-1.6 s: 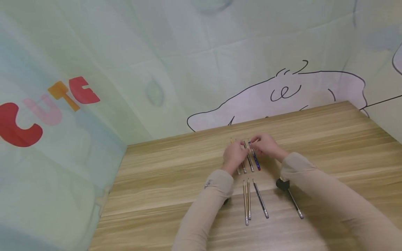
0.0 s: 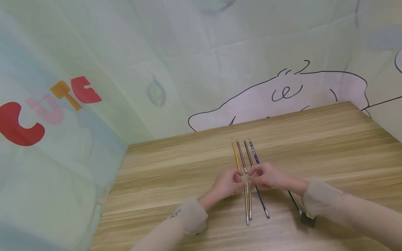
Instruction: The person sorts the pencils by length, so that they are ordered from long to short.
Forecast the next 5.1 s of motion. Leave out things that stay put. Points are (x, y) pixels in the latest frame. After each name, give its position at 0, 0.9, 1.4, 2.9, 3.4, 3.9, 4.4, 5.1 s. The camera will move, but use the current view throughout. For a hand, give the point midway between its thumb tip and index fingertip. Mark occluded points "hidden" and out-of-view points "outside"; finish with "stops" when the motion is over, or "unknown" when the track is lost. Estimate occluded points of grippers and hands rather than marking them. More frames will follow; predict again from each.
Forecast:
gold pencil: (246, 203) (246, 202) (242, 202) (236, 200) (235, 197) (238, 187) (241, 182) (242, 180)
dark gold pencil: (250, 199) (250, 199) (248, 199) (253, 197) (253, 190) (251, 180) (249, 177) (249, 177)
left hand: (236, 179) (238, 190) (235, 191) (230, 190) (229, 189) (231, 177) (233, 170) (234, 171)
right hand: (242, 178) (242, 189) (238, 188) (236, 189) (240, 185) (240, 174) stops

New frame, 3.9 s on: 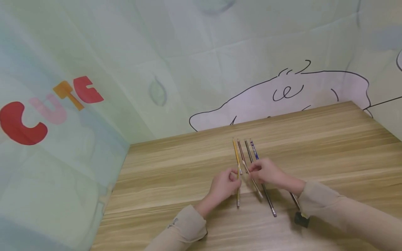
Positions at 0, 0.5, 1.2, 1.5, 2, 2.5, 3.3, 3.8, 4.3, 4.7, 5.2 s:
gold pencil: (239, 186) (242, 181) (243, 180) (243, 180) (244, 180) (249, 175) (260, 160) (262, 154) stops
dark gold pencil: (252, 179) (250, 177) (249, 176) (249, 176) (250, 176) (253, 173) (267, 157) (272, 153) stops
left hand: (232, 177) (233, 170) (235, 170) (235, 170) (236, 170) (241, 166) (251, 150) (253, 146) stops
right hand: (241, 174) (240, 172) (239, 172) (239, 172) (239, 171) (243, 167) (257, 150) (262, 147) (263, 146) stops

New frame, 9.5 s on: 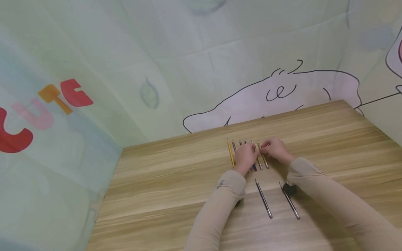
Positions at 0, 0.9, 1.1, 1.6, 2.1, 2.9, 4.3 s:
left hand: (249, 150) (248, 148) (246, 146) (241, 146) (239, 151) (250, 180) (258, 188)
right hand: (253, 149) (253, 148) (254, 148) (259, 146) (263, 148) (267, 163) (272, 191)

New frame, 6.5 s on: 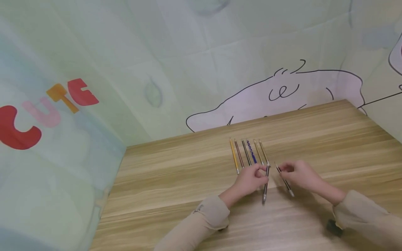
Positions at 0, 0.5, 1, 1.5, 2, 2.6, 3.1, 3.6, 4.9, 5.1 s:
dark blue pencil: (266, 183) (268, 176) (267, 174) (267, 174) (268, 174) (269, 168) (272, 161) (272, 153) stops
black striped pencil: (285, 180) (278, 172) (275, 173) (274, 174) (273, 174) (273, 169) (275, 161) (279, 153) (282, 150) (282, 150)
left hand: (260, 174) (259, 169) (259, 167) (258, 167) (259, 167) (261, 161) (261, 153) (263, 147) stops
right hand: (270, 172) (266, 164) (264, 167) (263, 169) (263, 167) (262, 163) (264, 155) (268, 147) (271, 144) (272, 143)

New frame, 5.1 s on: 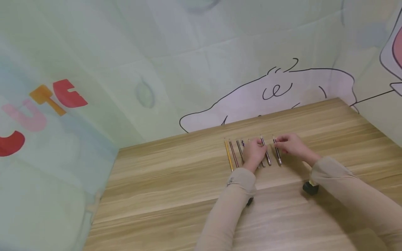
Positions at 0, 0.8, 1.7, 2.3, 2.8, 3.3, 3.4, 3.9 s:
dark blue pencil: (266, 150) (267, 151) (274, 154) (272, 155) (269, 155) (265, 154) stops
left hand: (256, 144) (256, 146) (266, 147) (264, 150) (261, 151) (259, 151) stops

